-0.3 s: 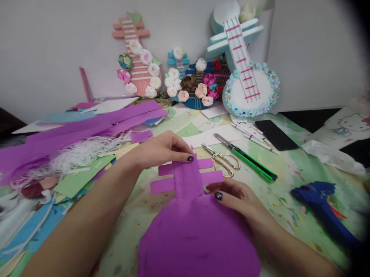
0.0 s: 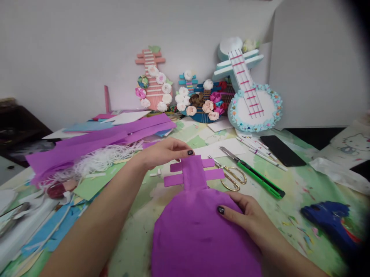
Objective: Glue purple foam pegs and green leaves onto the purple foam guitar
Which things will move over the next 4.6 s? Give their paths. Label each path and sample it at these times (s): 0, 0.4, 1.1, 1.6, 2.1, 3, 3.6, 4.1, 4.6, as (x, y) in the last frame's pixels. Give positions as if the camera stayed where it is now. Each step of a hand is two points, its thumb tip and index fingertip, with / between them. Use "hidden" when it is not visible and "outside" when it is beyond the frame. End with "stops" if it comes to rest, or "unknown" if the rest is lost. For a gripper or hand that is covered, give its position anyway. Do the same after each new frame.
purple foam guitar: (202, 225) (203, 226) (203, 223) (212, 195) (191, 179) (200, 182) (184, 160) (186, 158) (191, 172)
left hand: (192, 156)/(195, 157) (183, 165)/(188, 162) (188, 162)/(193, 159) (187, 128)/(188, 129) (173, 167)/(178, 159) (165, 185)/(176, 179) (164, 162)/(159, 150) (172, 172)/(167, 160) (173, 177)/(173, 177)
right hand: (219, 209)/(216, 211) (219, 207)/(214, 206) (223, 206)/(214, 199) (242, 187)/(235, 177) (232, 186)/(225, 178) (231, 179)/(221, 171) (219, 173)/(217, 163) (214, 177)/(213, 160) (214, 174)/(216, 167)

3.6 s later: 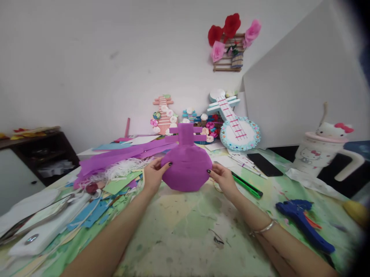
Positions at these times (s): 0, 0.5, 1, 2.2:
purple foam guitar: (186, 163) (188, 164) (191, 176) (196, 167)
left hand: (173, 163)/(170, 157) (177, 173)/(174, 167) (178, 177)/(178, 181) (172, 171)/(173, 168)
right hand: (209, 171)/(208, 167) (207, 175)/(206, 166) (208, 177)/(210, 173) (212, 177)/(216, 170)

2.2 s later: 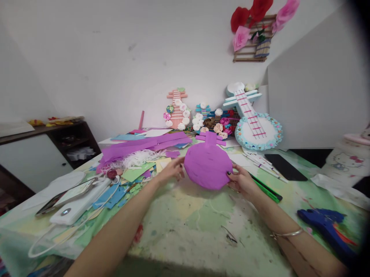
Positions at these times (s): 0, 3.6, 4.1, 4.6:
purple foam guitar: (208, 163) (212, 158) (210, 160) (203, 169)
notched blue paper piece: (113, 195) (113, 195) (113, 194) (145, 184)

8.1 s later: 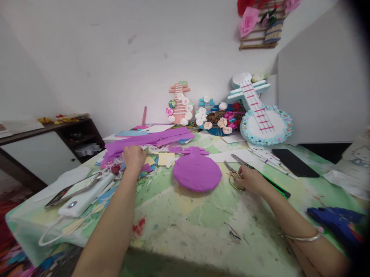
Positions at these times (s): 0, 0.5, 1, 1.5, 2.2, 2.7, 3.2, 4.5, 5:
light green paper sheet: hidden (146, 149) (150, 158) (152, 154) (184, 146) (200, 142) (162, 144) (159, 171) (159, 171)
left hand: (143, 151)/(144, 153) (142, 143)/(142, 144) (143, 147)/(143, 147) (145, 148)/(146, 147) unknown
right hand: (237, 178)/(239, 176) (237, 179)/(239, 176) (237, 179)/(238, 176) (238, 178)/(240, 175) (239, 178)/(239, 175) (238, 178)/(238, 176) (238, 178)/(237, 175) (218, 183)/(218, 174) (221, 185)/(219, 174)

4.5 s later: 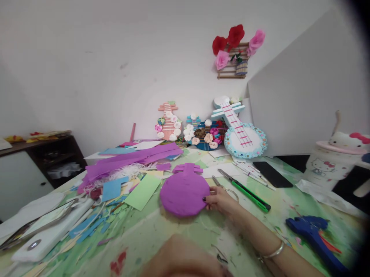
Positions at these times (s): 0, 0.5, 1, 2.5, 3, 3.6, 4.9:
light green paper sheet: (143, 192) (143, 192) (143, 192) (143, 192) (145, 194) (175, 179) (190, 178)
gold-handled scissors: (220, 187) (220, 187) (220, 187) (219, 189) (220, 188) (210, 184) (214, 189)
right hand: (204, 200)/(204, 191) (207, 203)/(206, 191) (209, 205)/(208, 192) (223, 196)/(228, 200) (221, 191)/(225, 189) (207, 183)/(208, 187) (206, 189)/(206, 190)

